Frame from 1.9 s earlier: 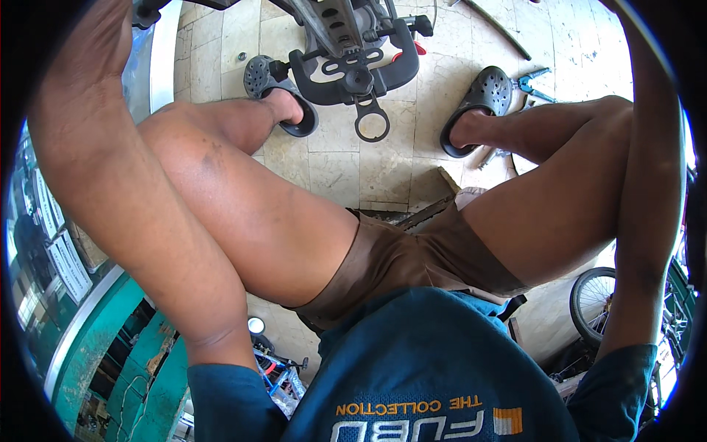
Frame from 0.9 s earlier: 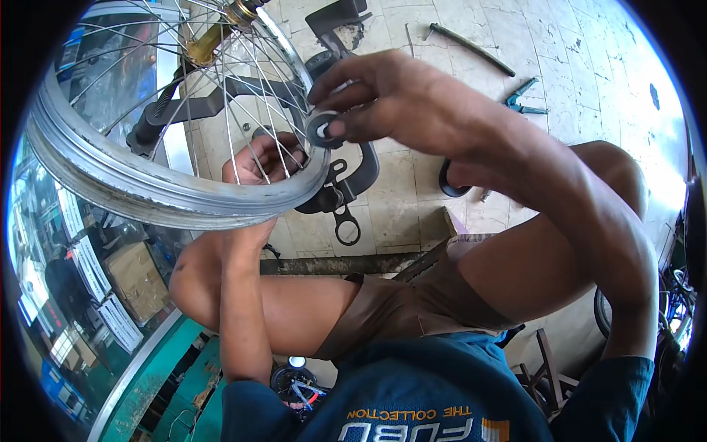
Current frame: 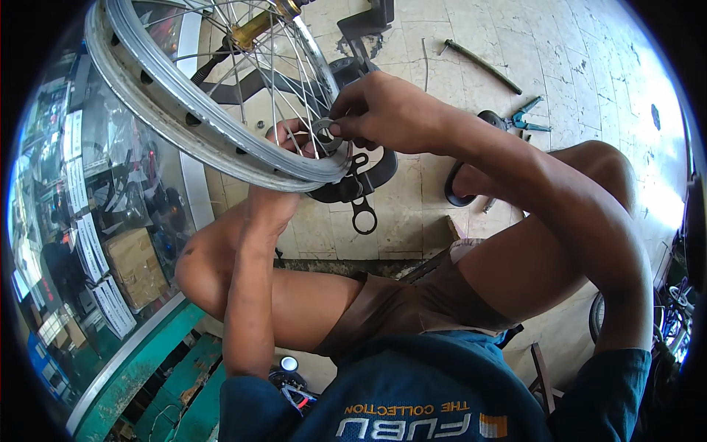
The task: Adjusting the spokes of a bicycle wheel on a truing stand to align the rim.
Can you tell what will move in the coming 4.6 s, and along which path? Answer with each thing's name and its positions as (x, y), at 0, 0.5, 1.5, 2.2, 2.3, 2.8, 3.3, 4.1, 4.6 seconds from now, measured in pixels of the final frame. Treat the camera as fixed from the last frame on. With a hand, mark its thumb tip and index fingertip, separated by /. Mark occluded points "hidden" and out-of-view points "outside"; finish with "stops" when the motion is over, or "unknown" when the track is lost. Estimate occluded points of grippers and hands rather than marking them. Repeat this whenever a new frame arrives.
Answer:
silver spoked bicycle wheel with gold hub: (221, 61) (227, 47) (227, 53) (241, 57) (237, 63) (243, 59) (245, 60) (236, 47) (234, 45)
round metal spoke wrench: (326, 131) (316, 135) (316, 128) (325, 121) (323, 122) (327, 118) (323, 117) (319, 123) (329, 87)
left hand: (320, 155)/(304, 124) (310, 155)/(300, 124) (325, 145)/(312, 105) (320, 136)/(315, 118) (322, 136)/(311, 115) (312, 143)/(318, 127) (317, 130)/(324, 118) (325, 135)/(324, 112) (305, 145)/(304, 123)
right hand: (348, 131)/(343, 129) (336, 137)/(336, 137) (338, 135)/(343, 134) (332, 128)/(346, 127) (331, 127)/(344, 126) (343, 113)/(333, 118) (334, 119)/(343, 111) (341, 123)/(346, 120) (340, 101)/(347, 100)

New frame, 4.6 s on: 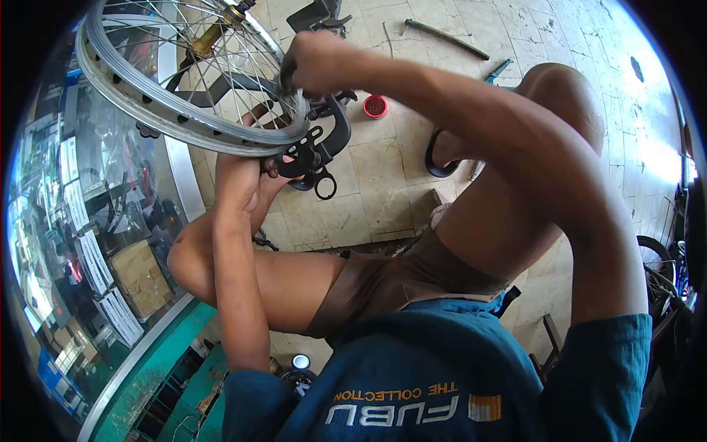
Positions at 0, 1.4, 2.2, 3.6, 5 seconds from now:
silver spoked bicycle wheel with gold hub: (199, 55) (198, 59) (265, 103) (260, 98) (209, 67)
round metal spoke wrench: (287, 77) (285, 110) (290, 89) (299, 98) (285, 109)
left hand: (270, 130)/(269, 112) (275, 132)/(275, 116) (278, 116)/(289, 112) (290, 119)/(287, 119) (276, 118)/(279, 109)
right hand: (298, 88)/(306, 86) (304, 102)/(300, 106) (284, 101)/(296, 104) (305, 93)/(302, 96) (297, 105)/(297, 100)

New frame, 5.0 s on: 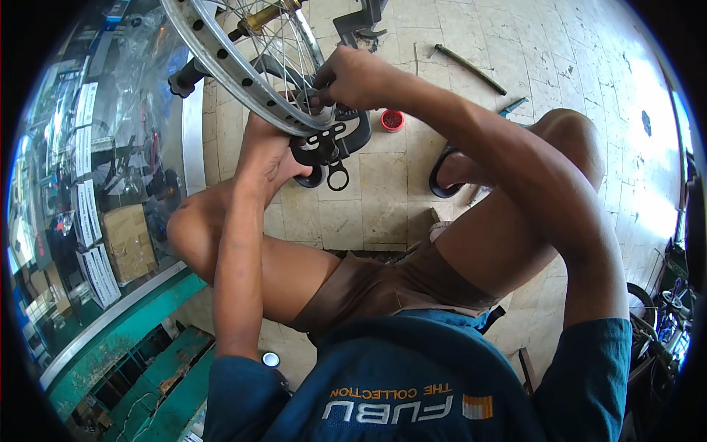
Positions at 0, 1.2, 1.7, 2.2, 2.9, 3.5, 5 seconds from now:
left hand: (304, 105)/(307, 98) (309, 117)/(309, 112) (309, 113)/(303, 97) (311, 114)/(308, 101) (312, 118)/(309, 109) (308, 106)/(312, 97) (305, 114)/(304, 105)
right hand: (324, 99)/(324, 94) (317, 106)/(320, 96) (322, 102)/(323, 96) (325, 100)/(321, 94) (336, 96)/(340, 93) (326, 101)/(330, 103) (320, 105)/(325, 108)

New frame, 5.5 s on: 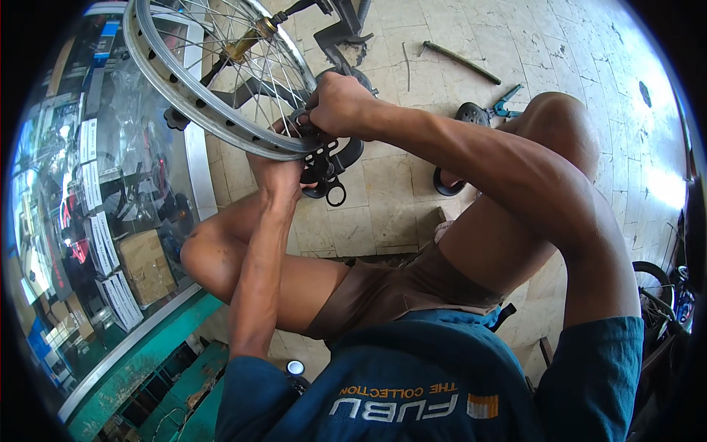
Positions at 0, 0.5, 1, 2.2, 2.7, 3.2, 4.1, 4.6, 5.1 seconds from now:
left hand: (295, 131)/(291, 121) (289, 140)/(290, 133) (293, 141)/(292, 135) (298, 145)/(294, 131) (294, 154)/(284, 130) (291, 162)/(282, 136) (292, 158)/(288, 138) (284, 145)/(280, 132) (281, 152)/(273, 133)
right hand: (315, 119)/(318, 120) (324, 116)/(309, 120) (320, 119)/(308, 122) (317, 120)/(311, 118) (316, 112)/(308, 107) (308, 123)/(300, 122) (299, 128)/(297, 129) (303, 127)/(302, 126) (312, 125)/(307, 120)

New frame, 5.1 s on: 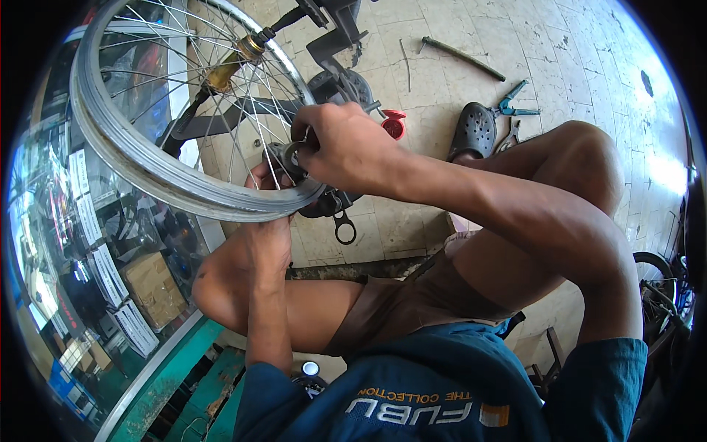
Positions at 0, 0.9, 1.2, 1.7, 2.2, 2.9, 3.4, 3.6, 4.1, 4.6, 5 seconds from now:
silver spoked bicycle wheel with gold hub: (204, 94) (196, 130) (200, 134) (172, 126) (152, 75) (153, 53) stops
round metal spoke wrench: (294, 158) (296, 178) (289, 182) (243, 185) (148, 95) (137, 65) (141, 70) (142, 67) (144, 81) (147, 87) (145, 98)
left hand: (284, 182)/(272, 159) (282, 190)/(277, 168) (288, 191)/(283, 169) (226, 193)/(236, 158) (117, 130)/(119, 123) (102, 116)/(107, 116) (107, 114)/(111, 114) (108, 116)/(113, 116) (107, 124)/(107, 119) (102, 125)/(108, 117) (105, 131)/(106, 125)
right hand: (315, 153)/(309, 145) (318, 174)/(302, 172) (307, 180)/(296, 175) (259, 186)/(253, 158) (178, 94)/(136, 63) (160, 63)/(138, 55) (161, 66)/(139, 70) (166, 65)/(136, 67) (160, 71)/(144, 82) (166, 80)/(143, 81) (162, 88)/(144, 84)

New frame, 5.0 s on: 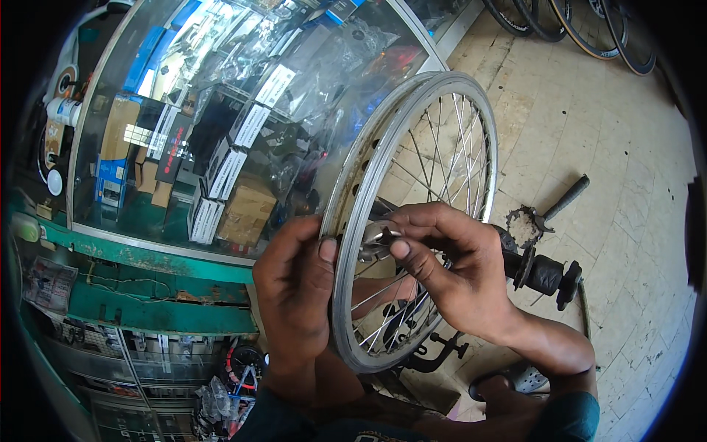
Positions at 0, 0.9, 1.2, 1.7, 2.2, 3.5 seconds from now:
round metal spoke wrench: (378, 240) (376, 244) (371, 265) (375, 255) (380, 228) (375, 257)
left hand: (331, 247)/(334, 222) (327, 254)/(328, 228) (391, 257)/(380, 220) (406, 283)/(392, 234) (411, 267)/(394, 204) (375, 262)/(359, 223)
right hand: (395, 252)/(387, 223) (391, 236)/(403, 244) (386, 255)/(398, 262) (390, 241)/(403, 246) (391, 233)/(404, 230) (377, 269)/(386, 233)

